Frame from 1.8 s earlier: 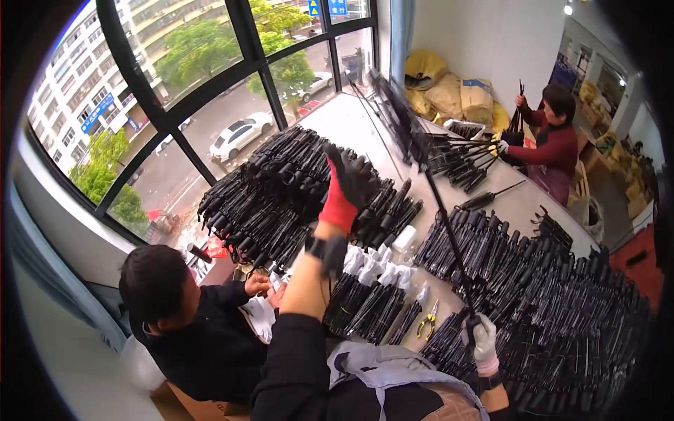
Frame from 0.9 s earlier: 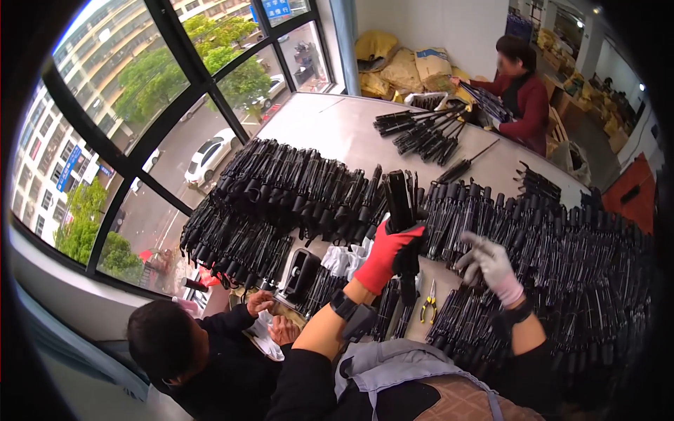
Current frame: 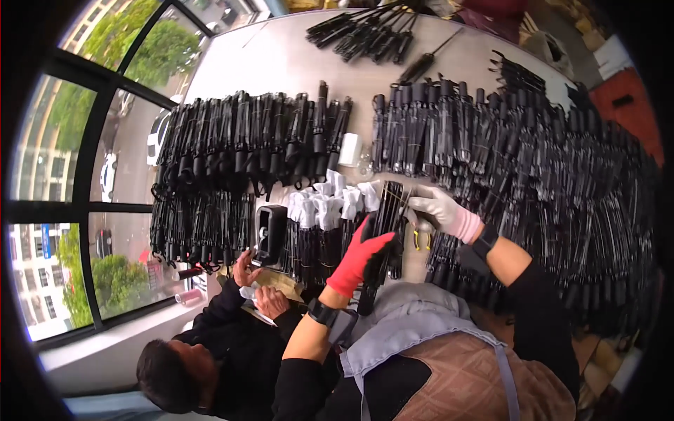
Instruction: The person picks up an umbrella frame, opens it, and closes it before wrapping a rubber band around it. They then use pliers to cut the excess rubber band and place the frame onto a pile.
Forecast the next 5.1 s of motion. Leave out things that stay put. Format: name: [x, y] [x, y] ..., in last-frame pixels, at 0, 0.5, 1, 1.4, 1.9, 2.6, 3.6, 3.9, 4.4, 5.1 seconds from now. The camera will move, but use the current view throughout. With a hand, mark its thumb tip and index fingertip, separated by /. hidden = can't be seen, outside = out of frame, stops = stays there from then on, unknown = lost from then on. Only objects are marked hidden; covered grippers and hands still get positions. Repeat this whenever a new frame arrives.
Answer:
black folding umbrella frame: [381, 244] [381, 237] [376, 238] [363, 245] [369, 249] [231, 223] hidden hidden hidden hidden
black folding umbrella frame: hidden hidden hidden hidden hidden [498, 180] [420, 210] [394, 217] [367, 236] [336, 160]
thin yellow rubber band: [395, 194] [393, 194] [401, 213] hidden hidden hidden hidden hidden hidden hidden
thin yellow rubber band: hidden hidden hidden hidden hidden hidden [424, 185] [392, 197] hidden hidden
left hand: [391, 233]/[388, 213] [394, 234]/[385, 210] [391, 241]/[380, 211] [376, 230]/[378, 221] [387, 238]/[391, 228] [243, 213]/[224, 201] [431, 212]/[426, 188] [409, 216]/[401, 196] [386, 236]/[385, 210] [339, 150]/[364, 134]
right hand: [408, 200]/[401, 203] [413, 193]/[411, 179] [411, 225]/[403, 191] [403, 208]/[400, 198] [381, 202]/[372, 178] [496, 153]/[503, 151] [436, 194]/[435, 175] [406, 208]/[406, 194] [443, 221]/[440, 231] [399, 232]/[395, 220]

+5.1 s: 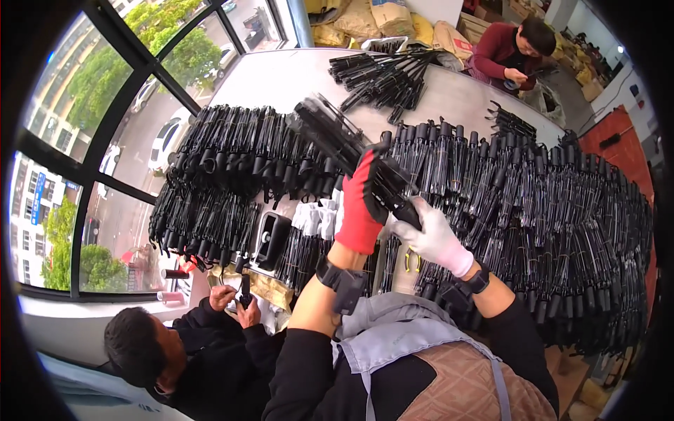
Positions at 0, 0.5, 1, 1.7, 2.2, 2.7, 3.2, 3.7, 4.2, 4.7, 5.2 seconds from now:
black folding umbrella frame: [358, 160] [368, 132] [325, 38] [360, 25] outside outside [355, 24] [388, 102] [376, 164] [388, 208] [415, 236]
left hand: [362, 151]/[381, 145] [383, 129]/[398, 129] [409, 131]/[407, 136] [446, 160]/[440, 146] [465, 159]/[452, 112] unknown
right hand: [401, 222]/[397, 219] [397, 203]/[389, 204] [406, 163]/[394, 159] [432, 185]/[416, 181] [447, 174]/[422, 164] [465, 204]/[434, 194] [455, 233]/[440, 231] [410, 200]/[404, 193] [386, 230]/[386, 219] [399, 276]/[400, 264] [423, 267]/[403, 256]

